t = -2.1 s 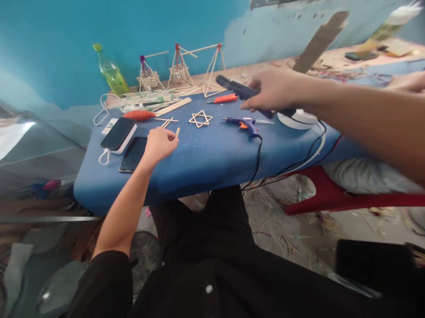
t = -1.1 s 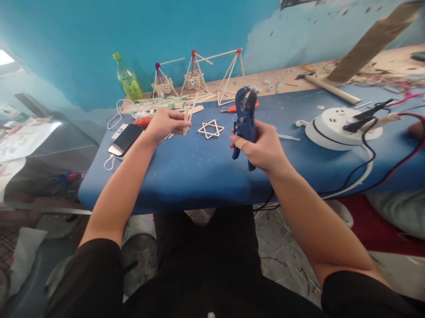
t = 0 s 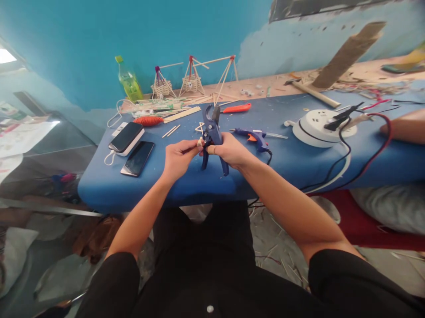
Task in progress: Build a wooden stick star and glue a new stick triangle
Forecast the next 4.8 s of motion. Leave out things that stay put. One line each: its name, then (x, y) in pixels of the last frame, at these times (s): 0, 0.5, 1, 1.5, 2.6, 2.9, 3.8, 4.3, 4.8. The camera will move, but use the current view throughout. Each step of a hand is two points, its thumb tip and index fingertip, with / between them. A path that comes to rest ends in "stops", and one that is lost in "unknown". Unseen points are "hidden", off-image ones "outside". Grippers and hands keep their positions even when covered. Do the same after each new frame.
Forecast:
blue pipe cutter: (212, 133) (251, 132) (232, 141) (222, 148) (227, 121) (219, 135) (209, 122) (208, 119) (212, 122)
bunch of short wooden sticks: (200, 144) (195, 152) (214, 203) (207, 198) (201, 146) (200, 147) (202, 147) (203, 150) (203, 140)
left hand: (204, 145)/(203, 142) (204, 157)/(201, 156) (222, 213)/(222, 206) (214, 209)/(214, 200) (201, 151)/(206, 147) (202, 154)/(205, 148) (203, 152)/(206, 152) (182, 143)/(185, 131) (205, 148)/(206, 154)
right hand: (201, 152)/(204, 145) (251, 177)/(216, 113) (225, 182)/(215, 116) (313, 143)/(221, 120) (230, 143)/(229, 135) (222, 152)/(224, 145) (197, 149)/(208, 141) (199, 146)/(209, 138) (196, 148)/(207, 141)

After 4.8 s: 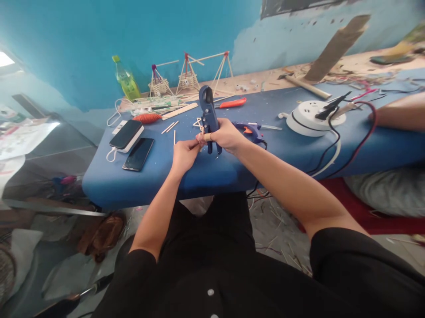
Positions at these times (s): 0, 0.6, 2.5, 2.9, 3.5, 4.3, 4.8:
blue pipe cutter: (209, 115) (218, 124) hidden (207, 94) (201, 106) (203, 107) (203, 110)
left hand: (203, 141)/(204, 147) (199, 144)/(203, 143) (198, 143)/(203, 142) (170, 134)/(171, 134) (166, 144)/(175, 142) (173, 150)/(172, 148) (64, 133)/(53, 123)
right hand: (194, 140)/(205, 134) (220, 139)/(223, 129) unknown

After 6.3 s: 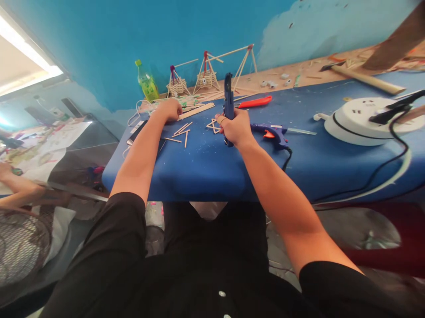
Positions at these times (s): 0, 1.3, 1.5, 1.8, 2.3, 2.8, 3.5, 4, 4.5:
blue pipe cutter: (228, 102) (227, 103) (217, 103) (204, 117) (182, 208) (221, 220) (242, 236) (250, 233) (251, 234)
chopstick in plastic wrapper: hidden (161, 75) (168, 65) (169, 63) hidden hidden hidden hidden hidden
left hand: (176, 118)/(181, 115) (159, 44)/(150, 38) (151, 25)/(149, 9) (149, 20)/(148, 4) (154, 70)/(150, 64) (174, 108)/(180, 107) (210, 99)/(212, 104) (206, 101)/(206, 106) (194, 110)/(195, 111)
right hand: (215, 116)/(220, 118) (210, 116)/(217, 118) (202, 120)/(205, 118) (194, 140)/(192, 132) (203, 232)/(192, 219) (230, 231)/(219, 219) (247, 252)/(230, 237) (251, 249)/(235, 236) (251, 251)/(235, 238)

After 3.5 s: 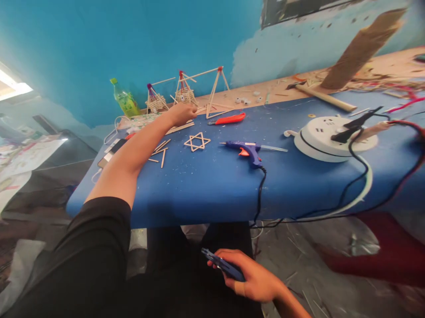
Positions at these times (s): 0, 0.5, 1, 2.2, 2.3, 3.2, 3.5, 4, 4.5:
blue pipe cutter: (224, 266) (231, 263) (232, 266) (230, 267) (228, 269) (188, 171) (137, 153) (39, 102) (103, 104)
long wooden stick: hidden hidden hidden hidden hidden (132, 146) (114, 155) (81, 143) (103, 151)
left hand: (187, 117)/(190, 121) (184, 119)/(184, 123) (172, 127)/(174, 128) (168, 136)/(171, 134) (168, 137)/(171, 134) (138, 173)/(140, 171) (121, 172)/(121, 174) (93, 148)/(88, 147) (110, 158)/(110, 160)
right hand: (229, 288)/(212, 269) (232, 285)/(217, 268) (231, 289)/(216, 271) (230, 292)/(216, 275) (228, 293)/(215, 278) (184, 195)/(186, 183) (145, 171)/(154, 165) (80, 126)/(82, 114) (117, 127)/(118, 122)

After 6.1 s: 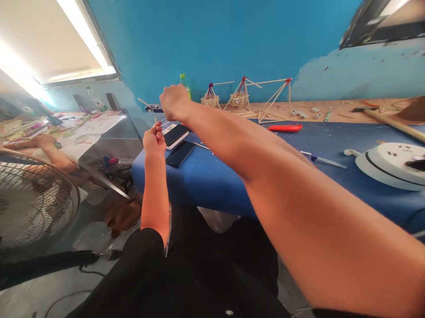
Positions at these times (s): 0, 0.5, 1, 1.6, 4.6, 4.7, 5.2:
blue pipe cutter: hidden hidden (191, 119) (227, 128) hidden (180, 139) (204, 164)
left hand: (156, 125)/(157, 122) (156, 114)/(157, 117) (176, 119)/(177, 118) (122, 109)/(132, 119) (155, 135)/(156, 137) (165, 135)/(166, 136) (167, 172)/(165, 168)

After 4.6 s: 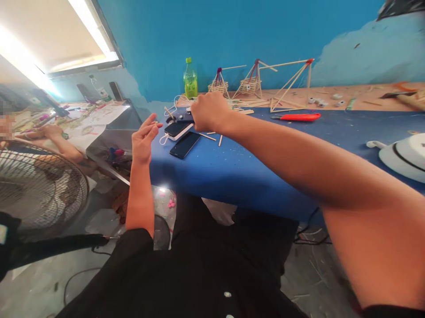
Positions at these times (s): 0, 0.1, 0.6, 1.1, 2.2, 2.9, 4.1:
blue pipe cutter: hidden (185, 129) (209, 156) (227, 171) (304, 143) (300, 146) (288, 134)
left hand: (159, 126)/(160, 127) (169, 125)/(170, 126) (171, 163)/(170, 159) (118, 116)/(125, 124) (205, 132)/(211, 131) (217, 118)/(220, 117) (223, 135)/(228, 132)

